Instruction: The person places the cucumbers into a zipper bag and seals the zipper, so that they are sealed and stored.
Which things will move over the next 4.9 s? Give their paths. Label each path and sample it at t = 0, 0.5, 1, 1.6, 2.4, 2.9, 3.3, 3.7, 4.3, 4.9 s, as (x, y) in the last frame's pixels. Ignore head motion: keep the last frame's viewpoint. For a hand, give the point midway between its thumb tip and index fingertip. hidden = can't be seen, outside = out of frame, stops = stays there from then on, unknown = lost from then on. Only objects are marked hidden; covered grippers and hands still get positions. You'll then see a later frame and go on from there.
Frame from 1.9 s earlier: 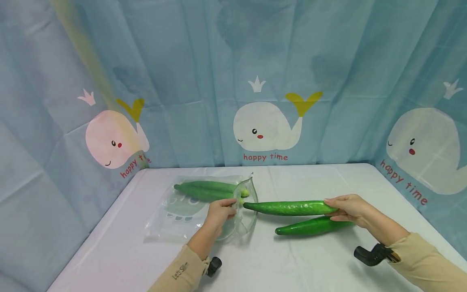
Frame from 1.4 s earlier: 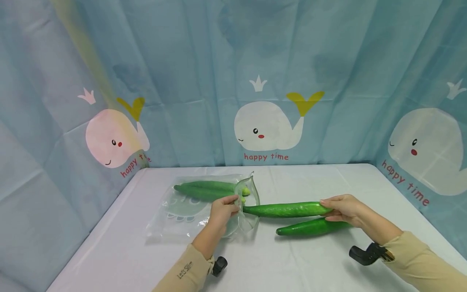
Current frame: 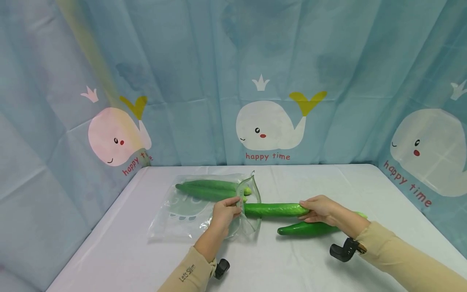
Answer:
green cucumber: (265, 210) (259, 210) (252, 209) (247, 210) (243, 209) (237, 208) (233, 207) (229, 206) (221, 206) (210, 204)
right hand: (297, 208) (289, 210) (286, 211) (278, 213) (273, 212) (268, 213) (263, 213) (261, 212) (254, 211) (243, 211)

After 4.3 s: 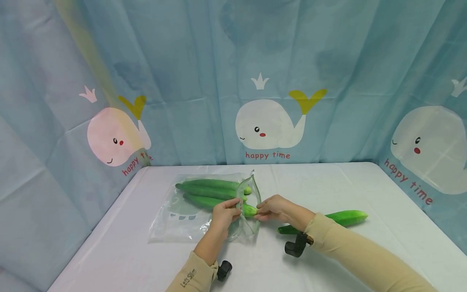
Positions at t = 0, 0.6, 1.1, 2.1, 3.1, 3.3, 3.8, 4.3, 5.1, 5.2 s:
green cucumber: (221, 205) (210, 203) stops
green cucumber: (324, 222) (324, 222) (324, 222) (325, 223) (324, 223) (325, 222) (325, 222) (320, 220) (301, 216) (298, 217)
right hand: (254, 211) (243, 210) (260, 204) (333, 214) (350, 218) (353, 217) (359, 216) (354, 213) (333, 208) (329, 209)

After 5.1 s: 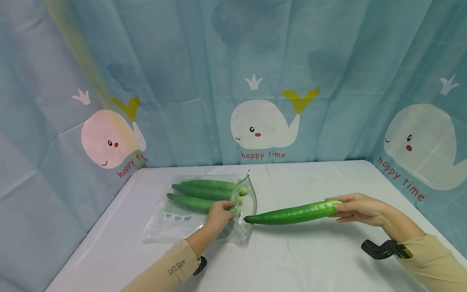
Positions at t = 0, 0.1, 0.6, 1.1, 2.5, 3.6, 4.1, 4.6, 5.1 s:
green cucumber: (296, 214) (293, 215) (279, 217) (265, 221) (246, 220) (232, 219) (227, 218) (222, 219) (218, 218)
right hand: (327, 206) (323, 207) (306, 210) (296, 217) (280, 222) (266, 220) (261, 220) (256, 219) (253, 218)

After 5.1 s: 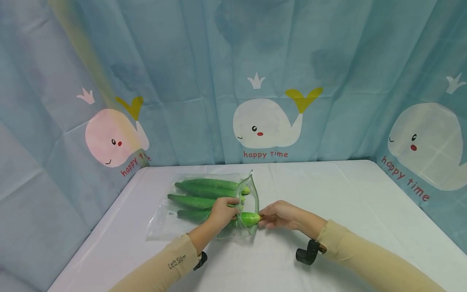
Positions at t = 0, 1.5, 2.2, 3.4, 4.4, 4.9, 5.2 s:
green cucumber: (220, 217) (203, 217) stops
left hand: (235, 207) (234, 202) (234, 174) (242, 166) stops
right hand: (255, 217) (256, 187) (248, 176) (245, 179) (246, 184) (247, 190) (248, 195)

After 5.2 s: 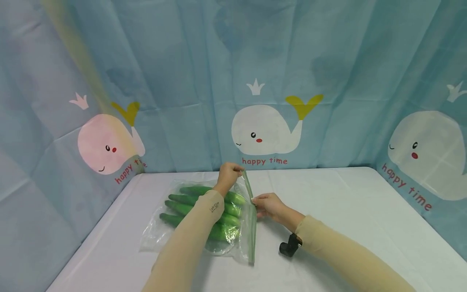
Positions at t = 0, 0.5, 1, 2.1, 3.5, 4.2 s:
right hand: (247, 203) (247, 209) (249, 219) (249, 230) (249, 244) (251, 261)

